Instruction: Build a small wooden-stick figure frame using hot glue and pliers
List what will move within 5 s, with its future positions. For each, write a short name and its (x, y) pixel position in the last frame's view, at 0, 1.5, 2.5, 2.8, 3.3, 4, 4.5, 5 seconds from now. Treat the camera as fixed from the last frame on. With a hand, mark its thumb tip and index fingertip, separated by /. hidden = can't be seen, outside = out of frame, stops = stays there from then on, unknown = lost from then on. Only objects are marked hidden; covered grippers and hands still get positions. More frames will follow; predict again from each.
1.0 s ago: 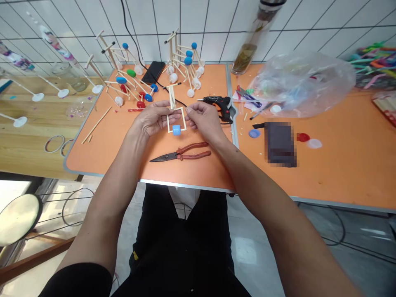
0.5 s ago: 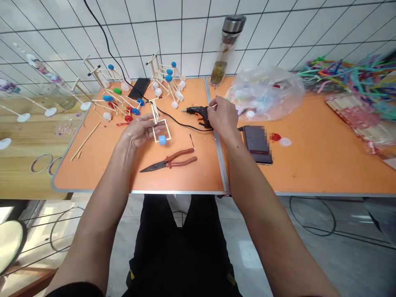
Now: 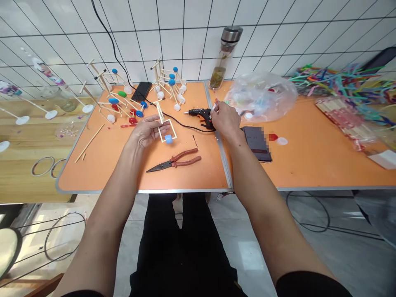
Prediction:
black hot glue gun: (203, 115) (202, 101) (194, 99) (190, 101) (184, 107) stops
right hand: (214, 113)/(213, 113) (206, 116)/(209, 108) (194, 99)/(198, 111) (187, 104)/(191, 112) (180, 112)/(183, 110) stops

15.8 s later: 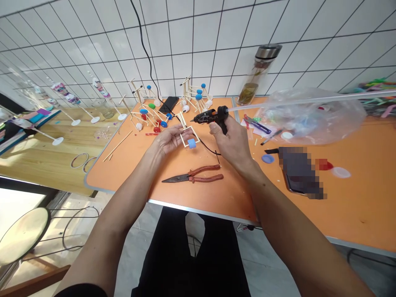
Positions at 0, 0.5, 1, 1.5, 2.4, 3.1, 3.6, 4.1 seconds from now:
wooden stick frame with blue cap: (187, 130) (187, 129) (188, 131) (188, 129) (188, 127) (183, 127) (180, 124) (180, 121)
black hot glue gun: (213, 116) (214, 117) (216, 116) (216, 115) (215, 116) (223, 112) (193, 135) (188, 139)
left hand: (183, 132)/(186, 124) (184, 132)/(187, 122) (186, 131)/(185, 123) (189, 129)/(187, 122) (188, 128)/(188, 121) (180, 128)/(179, 122) (184, 128)/(180, 120) (188, 126)/(183, 120)
right hand: (209, 121)/(211, 125) (208, 122)/(212, 124) (213, 119)/(214, 129) (213, 119)/(213, 124) (211, 120)/(213, 128) (215, 122)/(219, 117) (196, 141)/(196, 130) (195, 142)/(191, 131)

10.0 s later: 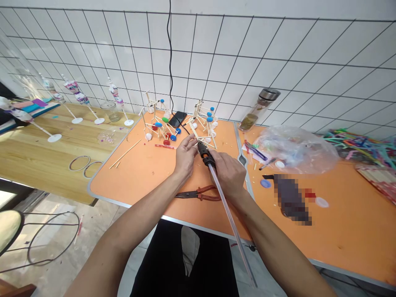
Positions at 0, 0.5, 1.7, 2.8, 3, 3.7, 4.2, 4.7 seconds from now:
wooden stick frame with blue cap: (197, 138) (197, 138) (196, 138) (194, 143) (195, 143) (200, 143) (207, 149) (209, 152)
black hot glue gun: (205, 154) (205, 154) (205, 155) (245, 139) (235, 146) (229, 153) (244, 160) (244, 160)
left hand: (201, 147)/(196, 135) (200, 148)/(196, 135) (199, 146)/(194, 135) (194, 144)/(187, 137) (194, 144)/(188, 136) (198, 146)/(193, 135) (204, 149)/(201, 137) (208, 153)/(205, 139)
right hand: (211, 159)/(209, 150) (210, 159)/(210, 151) (212, 160)/(209, 151) (239, 144)/(239, 146) (230, 152)/(237, 147) (231, 157)/(236, 156) (218, 150)/(215, 149) (212, 153)/(213, 153)

